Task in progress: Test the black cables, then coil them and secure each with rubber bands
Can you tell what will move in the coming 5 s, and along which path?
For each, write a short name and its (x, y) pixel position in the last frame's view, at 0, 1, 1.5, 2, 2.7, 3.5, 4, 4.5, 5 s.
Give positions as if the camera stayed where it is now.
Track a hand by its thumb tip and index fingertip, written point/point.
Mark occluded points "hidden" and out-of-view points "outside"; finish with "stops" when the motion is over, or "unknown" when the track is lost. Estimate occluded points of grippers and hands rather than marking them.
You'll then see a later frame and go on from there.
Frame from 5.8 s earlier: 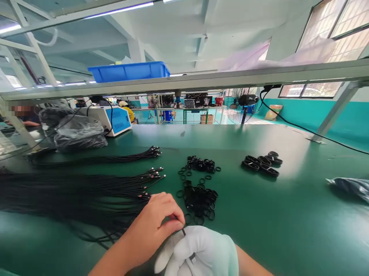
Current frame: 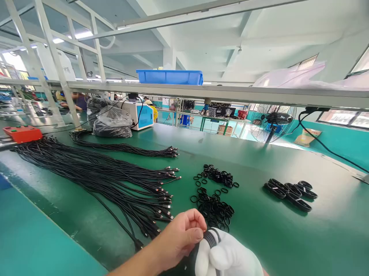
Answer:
black cable: (210, 239) (222, 259) (211, 252) (205, 237) (201, 238) (232, 208) (213, 209) (205, 217) (198, 228)
black rubber band: hidden (202, 224) (202, 224) (202, 224) (202, 224) (202, 224) (201, 217) (202, 231) (203, 248)
right hand: (214, 254)/(197, 263) (216, 266)/(199, 259) unknown

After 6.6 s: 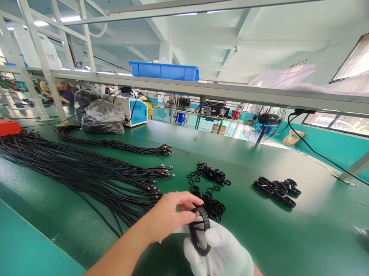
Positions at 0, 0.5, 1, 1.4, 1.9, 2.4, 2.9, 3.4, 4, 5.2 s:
black cable: (199, 230) (191, 216) (191, 216) (192, 225) (196, 228) (195, 222) (192, 224) (195, 223) (194, 219) (190, 218)
black rubber band: (199, 225) (196, 225) (193, 224) (191, 224) (185, 226) (195, 224) (192, 226) (196, 224) hidden hidden
left hand: (193, 215)/(201, 205) (186, 202)/(187, 209) (184, 219)/(184, 229) (181, 217)/(185, 219) (168, 220)/(172, 229) (174, 213)/(181, 206) (184, 208)/(188, 212) (187, 206)/(188, 212) (183, 209)/(186, 217) (180, 211)/(186, 209)
right hand: (206, 232)/(179, 226) (188, 225)/(184, 205) (186, 237)/(184, 211) (198, 236)/(184, 215) (202, 249)/(185, 214) (196, 242)/(186, 208) (190, 247)/(182, 216) (197, 238)/(185, 215) (191, 243)/(185, 216) (185, 240)/(183, 216)

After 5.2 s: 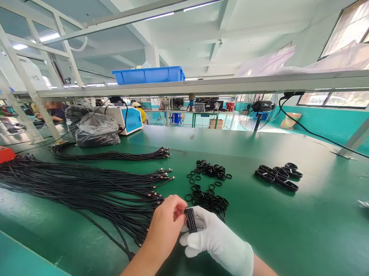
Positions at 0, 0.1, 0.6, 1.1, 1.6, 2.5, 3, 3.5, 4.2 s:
black cable: (191, 220) (193, 216) (191, 221) (189, 225) (189, 221) (195, 220) (197, 228) (197, 229) (191, 222)
black rubber band: hidden hidden hidden hidden hidden (195, 219) (191, 235) (197, 229) (193, 225)
left hand: (181, 214)/(186, 211) (183, 214)/(185, 214) (193, 224)/(187, 230) (178, 219)/(189, 214) (178, 213)/(188, 212) (181, 218)/(184, 220) (180, 237)/(185, 239) (177, 223)/(183, 222) (191, 211)/(192, 208)
right hand: (187, 245)/(184, 219) (187, 240)/(185, 216) (186, 248)/(184, 222) (184, 252)/(180, 224) (186, 245)/(179, 222) (201, 233)/(185, 208) (197, 261)/(195, 225) (201, 255)/(190, 220) (185, 245)/(180, 213)

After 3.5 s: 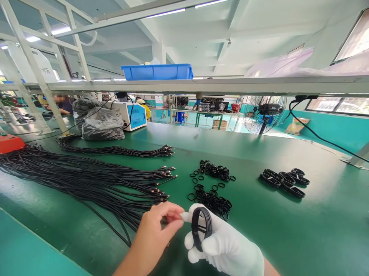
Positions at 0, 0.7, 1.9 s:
black cable: (202, 228) (195, 221) (197, 214)
black rubber band: (202, 228) (197, 224) (195, 223)
left hand: (181, 221)/(187, 220) (196, 210)/(196, 207) (188, 221)/(191, 229)
right hand: (206, 254)/(194, 218) (189, 244)/(184, 211) (189, 236)/(189, 206)

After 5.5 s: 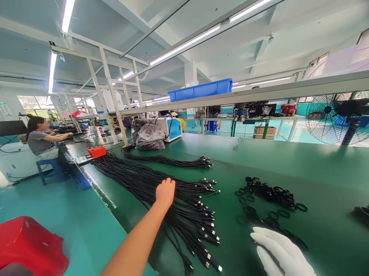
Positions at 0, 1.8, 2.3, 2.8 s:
black cable: hidden hidden (189, 197) (253, 256)
left hand: (177, 189)/(175, 184) (189, 198)/(190, 196) (190, 193)/(194, 193) (246, 258)/(257, 258)

